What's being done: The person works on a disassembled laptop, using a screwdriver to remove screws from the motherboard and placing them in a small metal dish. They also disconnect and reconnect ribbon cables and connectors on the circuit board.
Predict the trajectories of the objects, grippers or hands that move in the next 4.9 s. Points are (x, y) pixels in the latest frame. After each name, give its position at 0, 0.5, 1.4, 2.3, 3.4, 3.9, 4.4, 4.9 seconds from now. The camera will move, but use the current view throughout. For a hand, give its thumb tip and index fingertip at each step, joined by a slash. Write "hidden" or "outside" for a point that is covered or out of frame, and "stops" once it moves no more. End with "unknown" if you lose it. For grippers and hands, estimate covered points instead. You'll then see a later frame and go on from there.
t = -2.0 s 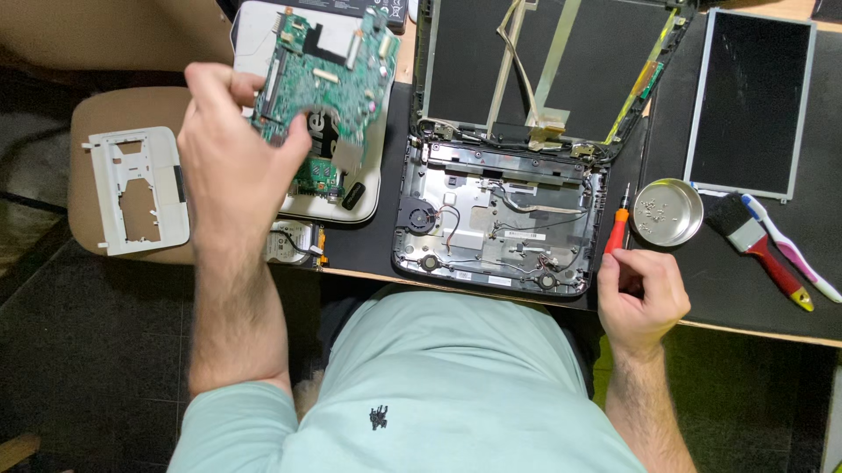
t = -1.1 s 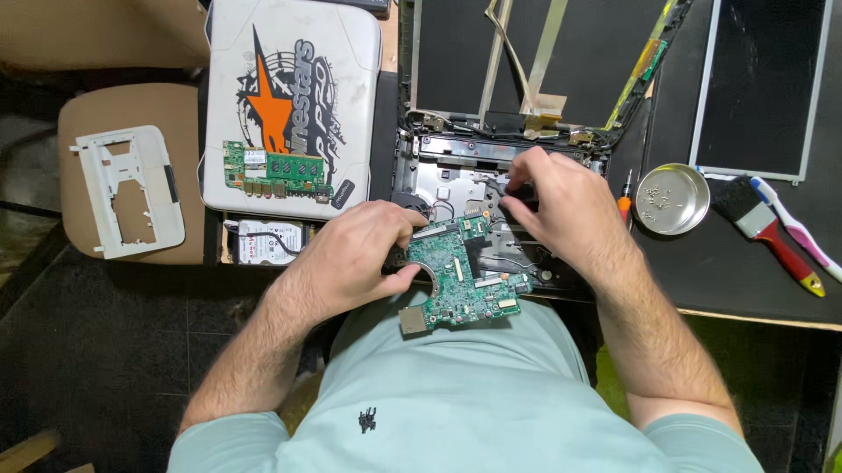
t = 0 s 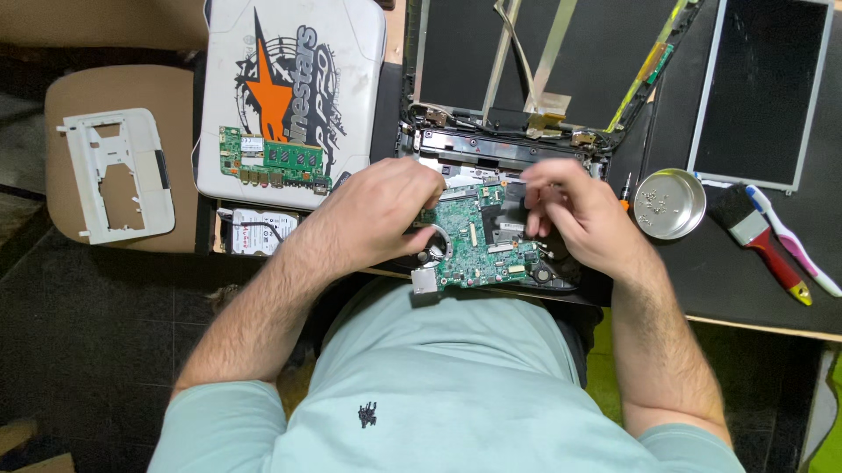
green laptop motherboard: (471, 240) (473, 217) (461, 221) (476, 199) (471, 201) (478, 202) (480, 201) (462, 210)
left hand: (430, 226)/(429, 203) (434, 204)/(434, 184) (430, 200)/(429, 182) (438, 208)/(427, 202) (415, 210)/(413, 210) (414, 203)/(403, 216) (411, 212)/(407, 212) (413, 219)/(405, 221)
right hand: (550, 192)/(526, 174) (511, 255)/(500, 215) (503, 263)/(501, 230) (532, 236)/(562, 186) (518, 241)/(540, 196) (526, 243)/(546, 198) (534, 239)/(552, 190) (507, 262)/(528, 219)

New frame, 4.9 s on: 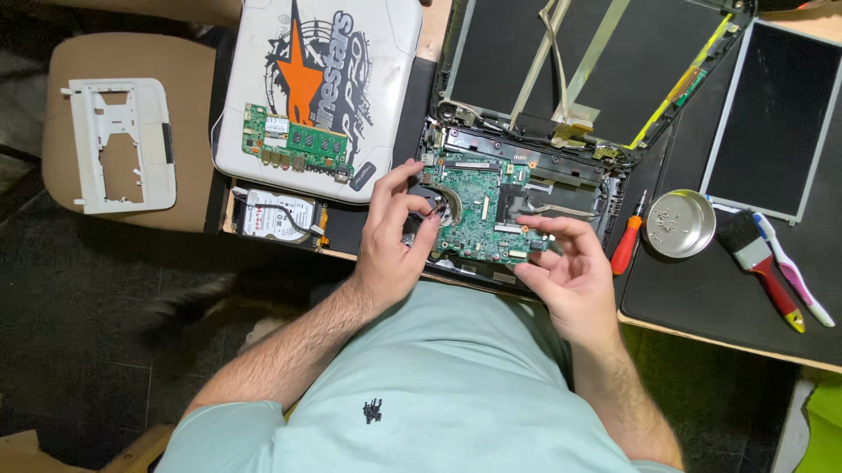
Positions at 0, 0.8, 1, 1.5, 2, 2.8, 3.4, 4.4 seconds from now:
grey laptop cable with white connector: (545, 208) (545, 208) (545, 208) (545, 208) (545, 208) (535, 196) stops
left hand: (434, 215)/(427, 217) (434, 219)/(426, 221) (434, 219)/(427, 221) (434, 219)/(428, 219) (454, 226)/(442, 227) (447, 225)/(438, 229) (448, 226)/(439, 229) (508, 257)/(496, 224)
right hand: (520, 266)/(545, 226) (524, 263)/(539, 204) (510, 267)/(521, 221) (496, 264)/(494, 234) (494, 265)/(496, 223) (489, 278)/(524, 185) (533, 206)/(533, 169) (535, 200)/(536, 195)

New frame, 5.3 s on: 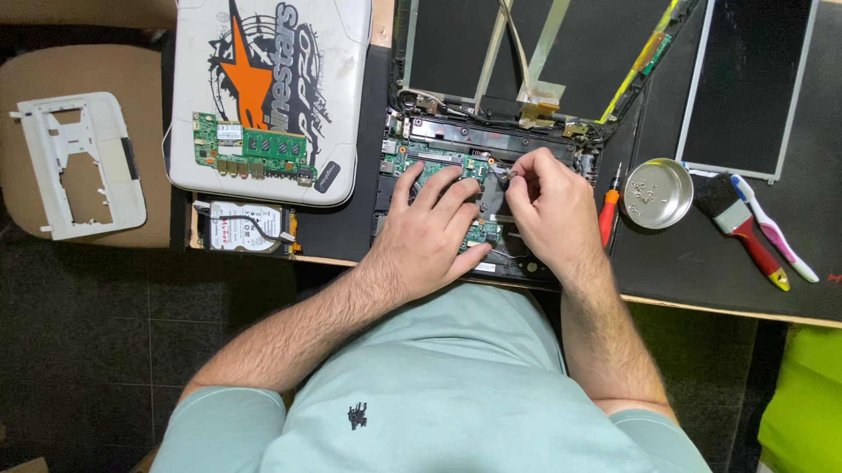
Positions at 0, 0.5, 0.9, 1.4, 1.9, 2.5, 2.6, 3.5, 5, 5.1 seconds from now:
red-orange screwdriver: (609, 210) (609, 210) (609, 210) (609, 210) (609, 210) (609, 210) (609, 210) (609, 210) (648, 240) (689, 246)
grey laptop cable with white connector: (504, 176) (504, 173) (504, 173) (501, 172) (505, 169) (509, 170) (508, 172) (521, 187) stops
left hand: (490, 244)/(471, 215) (488, 244)/(470, 215) (486, 245)/(470, 216) (488, 244)/(472, 216) (487, 245)/(473, 217) (481, 243)/(476, 196) (467, 235)/(467, 177) (419, 234)/(413, 216) (460, 271)/(431, 183) (460, 269)/(432, 182)
right hand: (518, 179)/(518, 179) (512, 178)/(514, 178) (514, 171)/(511, 173) (506, 172)/(501, 173) (518, 168)/(513, 169) (521, 181)/(525, 165) (521, 183)/(534, 156) (487, 231)/(478, 226) (641, 237)/(655, 236) (700, 238)/(694, 237)

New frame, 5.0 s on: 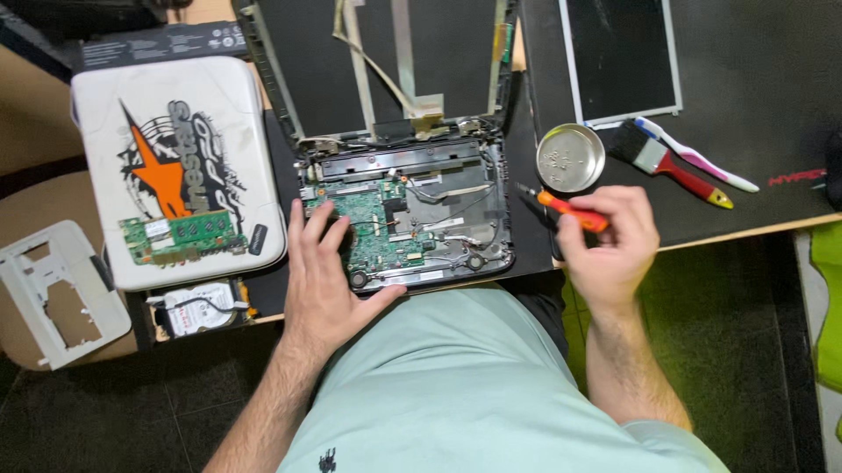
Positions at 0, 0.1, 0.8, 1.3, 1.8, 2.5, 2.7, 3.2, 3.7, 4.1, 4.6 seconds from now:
red-orange screwdriver: (566, 209) (600, 205) (606, 183) (625, 204) (599, 178) (586, 178) (589, 179) (610, 183) (625, 173) (535, 214) (400, 245)
small round metal dish with screws: (570, 158) (570, 158) (560, 170) (543, 188) stops
left hand: (407, 290)/(348, 218) (407, 288)/(349, 217) (404, 285)/(347, 213) (405, 282)/(349, 210) (405, 280)/(350, 210) (405, 279)/(352, 209) (405, 279)/(351, 210) (405, 280)/(351, 211) (406, 282)/(351, 215) (383, 269)/(344, 234) (363, 262)/(367, 258)
right hand: (564, 208)/(576, 202) (609, 194)/(611, 193) (544, 200)/(603, 183) (617, 191)/(634, 184) (588, 171)/(603, 166) (568, 172)/(589, 165) (573, 173)/(592, 166) (596, 174)/(618, 167) (626, 165)/(639, 156) (541, 213)/(553, 196) (400, 249)/(415, 228)

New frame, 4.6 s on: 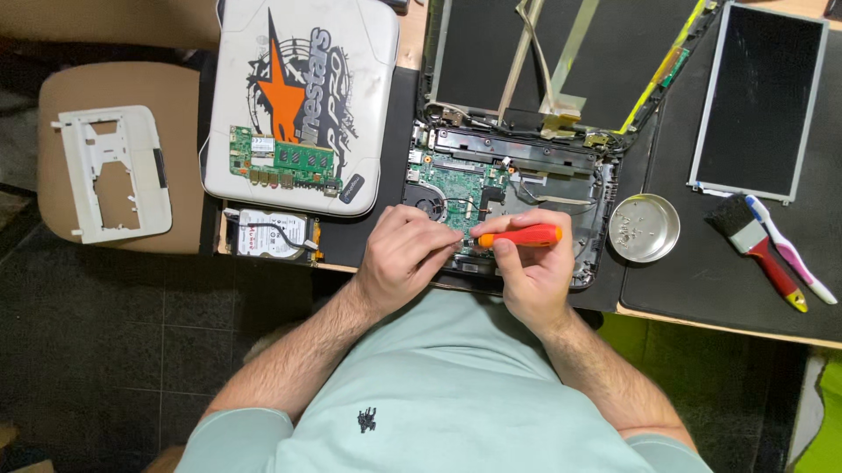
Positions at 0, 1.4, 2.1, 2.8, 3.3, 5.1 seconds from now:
red-orange screwdriver: (516, 236) (520, 252) (524, 249) (516, 256) (515, 256) (530, 257)
left hand: (456, 241)/(463, 238) (459, 246)/(456, 244) (457, 244)/(458, 237) (457, 241)/(456, 243) (457, 241)/(456, 243) (482, 272)/(476, 253)
right hand: (502, 239)/(520, 224) (492, 249)/(523, 241) (497, 249)/(528, 238) (488, 253)/(518, 245) (487, 254)/(515, 245) (503, 251)/(527, 242)

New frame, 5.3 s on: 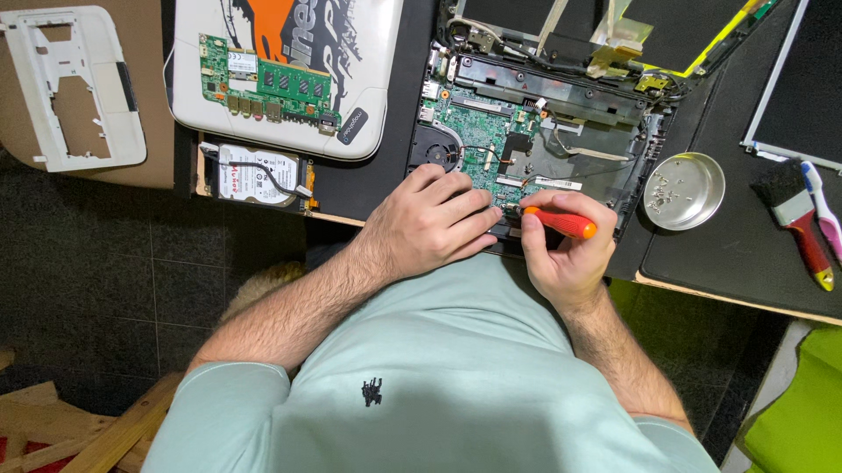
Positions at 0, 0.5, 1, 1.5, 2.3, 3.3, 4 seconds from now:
red-orange screwdriver: (556, 221) (557, 221) (556, 220) (537, 218) (519, 216) stops
right hand: (526, 212)/(555, 203) (526, 213)/(555, 204) (526, 210)/(550, 201) (533, 218)/(538, 211) (525, 220)/(562, 234) (527, 219)/(564, 215) (526, 215)/(556, 218)

